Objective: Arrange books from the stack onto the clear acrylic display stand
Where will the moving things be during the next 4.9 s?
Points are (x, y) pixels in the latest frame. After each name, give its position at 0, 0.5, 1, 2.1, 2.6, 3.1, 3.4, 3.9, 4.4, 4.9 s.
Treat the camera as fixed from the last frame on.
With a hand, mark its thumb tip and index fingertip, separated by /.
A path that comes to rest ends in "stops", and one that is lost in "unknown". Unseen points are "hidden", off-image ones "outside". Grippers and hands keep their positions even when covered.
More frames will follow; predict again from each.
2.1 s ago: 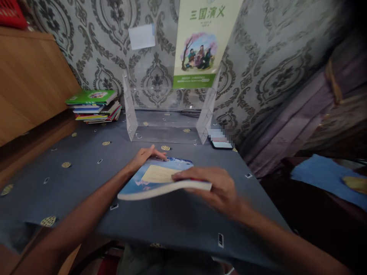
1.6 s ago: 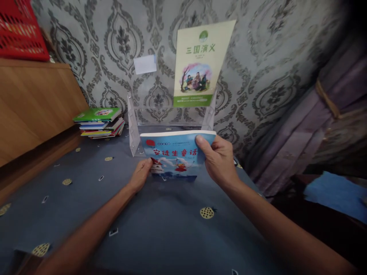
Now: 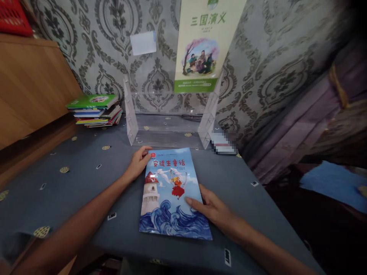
left hand: (154, 155)/(153, 151) (147, 158)/(153, 154) (149, 164)/(156, 158) (167, 162)/(171, 163) (178, 164)/(188, 163) (189, 173)/(191, 167) (189, 181)/(193, 176) (191, 195)/(196, 187) (195, 218)/(201, 207) (193, 247)/(206, 235)
right hand: (185, 198)/(178, 189) (172, 174)/(167, 173) (167, 167)/(164, 159) (191, 147)/(185, 147) (193, 148)/(185, 149) (192, 150)/(185, 151) (193, 156)/(185, 157) (193, 168)/(185, 170) (193, 182)/(185, 177) (192, 193)/(183, 182)

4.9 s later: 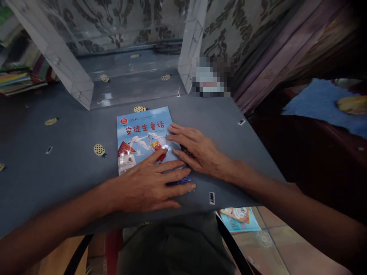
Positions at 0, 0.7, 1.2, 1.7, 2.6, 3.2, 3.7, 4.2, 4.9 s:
left hand: (180, 204)/(192, 187) (145, 214)/(153, 201) (118, 217)/(126, 204) (111, 215)/(121, 209) (128, 128)/(131, 131) (142, 124)/(145, 122) (160, 112)/(161, 104) (161, 106)/(157, 115) (165, 102)/(153, 119)
right hand: (175, 151)/(163, 141) (179, 186)/(165, 154) (164, 195)/(143, 182) (133, 217)/(116, 193) (154, 135)/(145, 127) (167, 115)/(158, 109) (174, 113)/(166, 98) (170, 118)/(166, 97) (165, 122)/(164, 100)

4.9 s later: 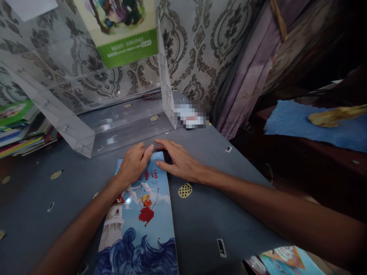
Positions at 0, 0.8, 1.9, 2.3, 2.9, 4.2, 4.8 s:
left hand: (153, 146)/(145, 161) (154, 155)/(157, 155) (152, 154)/(152, 156) (174, 178)/(160, 169) (163, 171)/(160, 170) (169, 207)/(164, 187) (141, 242)/(150, 208)
right hand: (156, 162)/(153, 143) (156, 163)/(152, 144) (159, 151)/(154, 146) (161, 159)/(159, 155) (165, 149)/(166, 153) (164, 158)/(170, 166) (158, 155)/(156, 150)

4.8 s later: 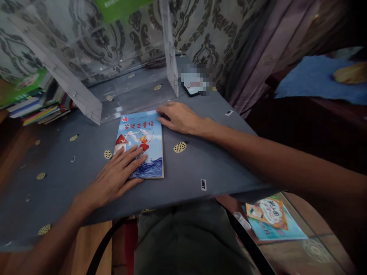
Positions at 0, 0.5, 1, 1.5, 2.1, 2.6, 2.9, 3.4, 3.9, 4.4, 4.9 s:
left hand: (142, 178)/(150, 156) (148, 176)/(151, 158) (147, 175)/(151, 159) (148, 180)/(150, 159) (138, 155)/(139, 139) (145, 157)/(145, 141) (155, 169)/(164, 155) (162, 178)/(175, 166) (145, 162)/(151, 156) (141, 135)/(139, 123) (141, 134)/(140, 123)
right hand: (160, 119)/(158, 115) (153, 137)/(150, 133) (149, 158)/(141, 143) (152, 175)/(140, 141) (157, 178)/(138, 138) (146, 146)/(139, 127) (146, 128)/(145, 113) (148, 128)/(146, 115) (156, 164)/(146, 141) (143, 136)/(144, 118) (147, 140)/(146, 122)

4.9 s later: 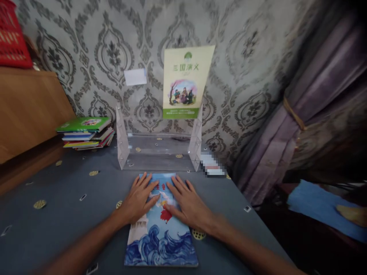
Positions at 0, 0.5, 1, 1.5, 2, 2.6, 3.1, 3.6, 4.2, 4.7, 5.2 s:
blue fairy-tale book: (161, 212) (161, 212) (161, 212) (156, 209) (160, 204) (169, 194) (172, 187) (174, 184) (193, 55) (192, 61) (190, 63)
left hand: (158, 195)/(158, 182) (149, 186)/(149, 177) (141, 179)/(140, 177) (137, 178)/(137, 177) (129, 172)/(134, 170) (140, 166)/(144, 170) (149, 187)/(151, 182) (154, 184)/(157, 170) (161, 76)/(159, 68) (165, 78)/(168, 65) (164, 78)/(168, 66)
right hand: (163, 206)/(165, 184) (167, 241)/(165, 199) (168, 243)/(165, 198) (166, 237)/(171, 189) (186, 197)/(175, 180) (193, 190)/(185, 184) (192, 180)/(188, 180) (192, 176)/(189, 177) (216, 62)/(216, 57) (210, 64)/(212, 55) (208, 67)/(210, 57)

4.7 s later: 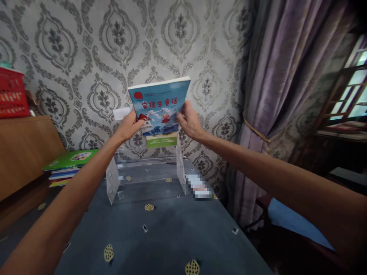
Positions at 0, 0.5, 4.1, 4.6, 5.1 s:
blue fairy-tale book: (159, 113) (159, 113) (158, 123) stops
left hand: (143, 122)/(145, 113) (142, 122)/(145, 113) (146, 133)/(144, 124) unknown
right hand: (174, 111)/(175, 105) (174, 112)/(174, 106) (175, 126)/(171, 125) (173, 172)/(169, 169) (144, 225)/(139, 227)

